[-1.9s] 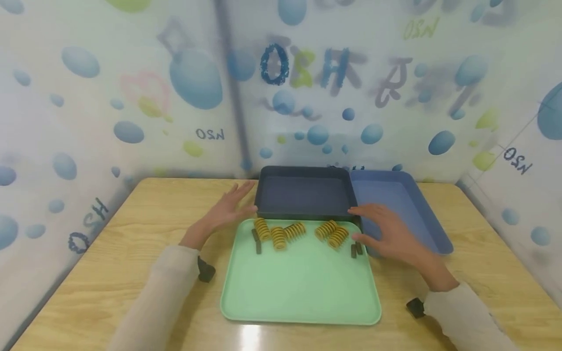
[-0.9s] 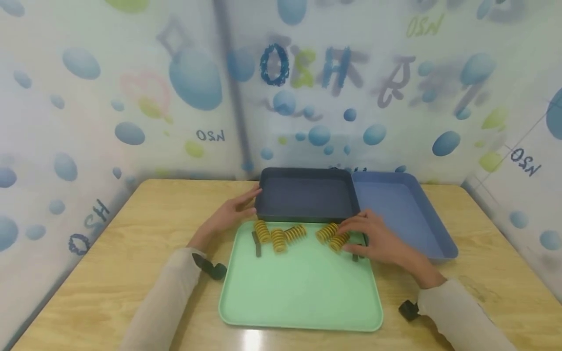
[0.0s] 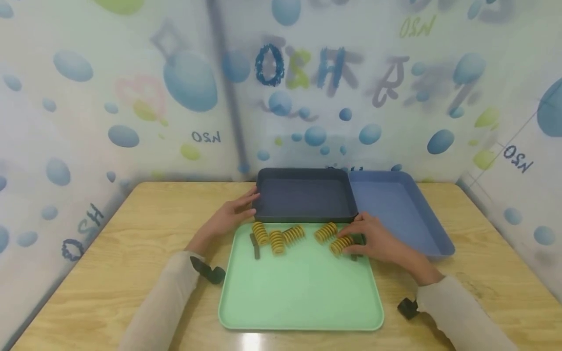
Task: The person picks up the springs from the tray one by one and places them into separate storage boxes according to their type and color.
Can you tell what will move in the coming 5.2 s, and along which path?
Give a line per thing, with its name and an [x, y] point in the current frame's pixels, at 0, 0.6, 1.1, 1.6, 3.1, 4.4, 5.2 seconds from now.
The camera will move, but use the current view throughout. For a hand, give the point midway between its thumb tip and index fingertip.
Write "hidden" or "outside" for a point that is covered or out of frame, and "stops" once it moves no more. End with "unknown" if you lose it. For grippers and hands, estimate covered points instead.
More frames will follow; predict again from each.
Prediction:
yellow coil spring: [342, 244] [343, 246] [342, 242] [341, 235] [314, 200] [285, 192] [280, 195]
right hand: [334, 246] [336, 250] [335, 244] [335, 237] [308, 204] [278, 194] [273, 197]

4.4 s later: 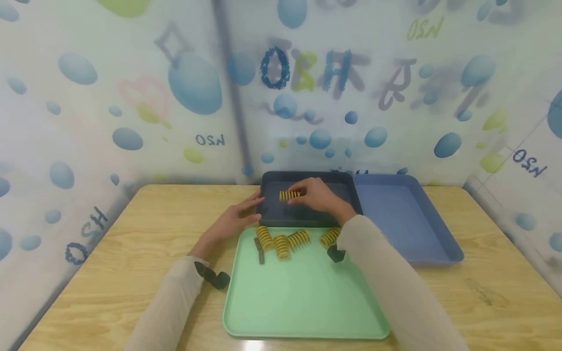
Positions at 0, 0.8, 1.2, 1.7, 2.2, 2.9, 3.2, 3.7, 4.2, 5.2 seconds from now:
yellow coil spring: [290, 196] [285, 198] [281, 197] [281, 196] [280, 192] [281, 186] [281, 181] stops
right hand: [282, 198] [278, 201] [274, 200] [274, 197] [278, 189] [284, 186] [289, 183] [298, 177] [307, 181] [316, 215]

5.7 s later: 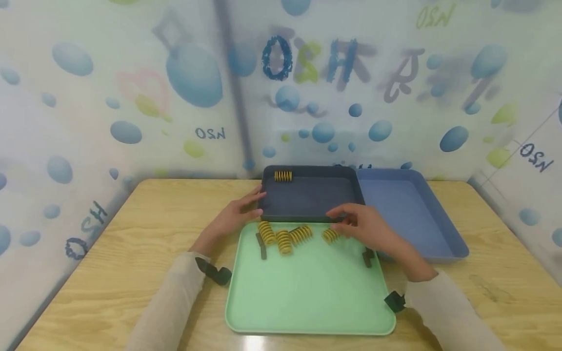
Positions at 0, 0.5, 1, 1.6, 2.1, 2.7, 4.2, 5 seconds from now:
yellow coil spring: [333, 234] [333, 233] [335, 235] [336, 241] [335, 245] [335, 247] [315, 201] [309, 196]
right hand: [325, 222] [330, 232] [331, 237] [331, 243] [327, 249] [327, 249] [308, 203] [302, 197]

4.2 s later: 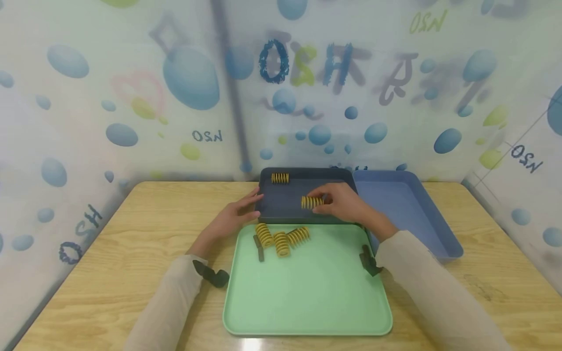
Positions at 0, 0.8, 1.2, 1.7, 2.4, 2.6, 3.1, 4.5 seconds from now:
yellow coil spring: [313, 203] [307, 198] [306, 196] [306, 192] [303, 184] [303, 183] stops
right hand: [305, 205] [300, 199] [300, 197] [303, 189] [303, 186] [305, 185] [308, 184] [348, 241]

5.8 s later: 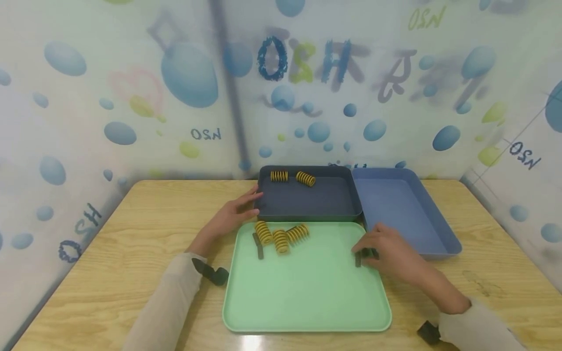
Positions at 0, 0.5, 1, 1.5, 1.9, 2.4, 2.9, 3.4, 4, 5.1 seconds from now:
small brown spring: [358, 259] [349, 266] [343, 270] [338, 272] [337, 272] [343, 260] [361, 229] [379, 210] [380, 197] [372, 188]
right hand: [353, 259] [347, 267] [343, 270] [336, 273] [334, 275] [340, 264] [360, 234] [376, 214] [377, 201] [369, 190]

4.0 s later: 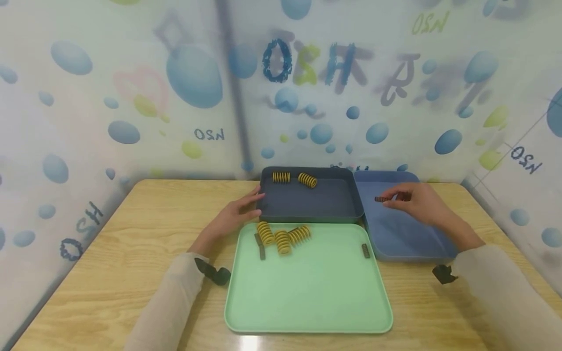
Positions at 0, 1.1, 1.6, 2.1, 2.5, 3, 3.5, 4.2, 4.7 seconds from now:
small brown spring: [382, 199] [374, 190] [370, 193] stops
right hand: [379, 203] [371, 192] [367, 196] [366, 202] [367, 201] [368, 200] [369, 200] [373, 197] [371, 214]

